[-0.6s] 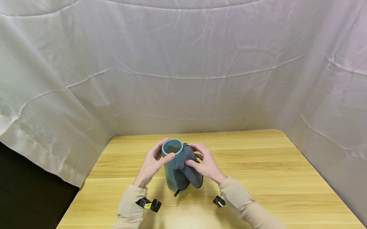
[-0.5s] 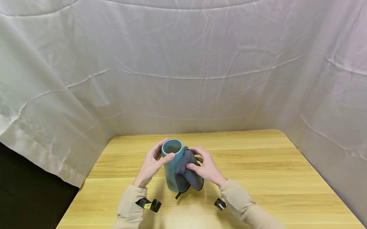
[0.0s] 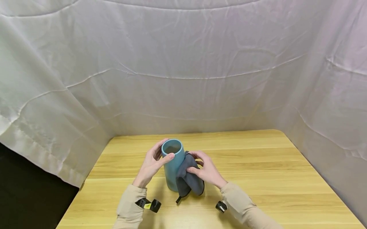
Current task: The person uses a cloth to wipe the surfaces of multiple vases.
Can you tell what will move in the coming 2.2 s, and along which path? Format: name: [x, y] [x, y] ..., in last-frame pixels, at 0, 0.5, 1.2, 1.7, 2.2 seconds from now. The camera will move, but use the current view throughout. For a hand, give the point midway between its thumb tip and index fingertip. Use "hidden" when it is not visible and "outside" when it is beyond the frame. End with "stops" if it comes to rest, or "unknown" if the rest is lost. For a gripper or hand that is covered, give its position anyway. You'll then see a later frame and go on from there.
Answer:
dark gray cloth: [190, 176] [186, 165] [191, 177] [206, 169] hidden
right hand: [188, 161] [185, 150] [189, 163] [206, 156] unknown

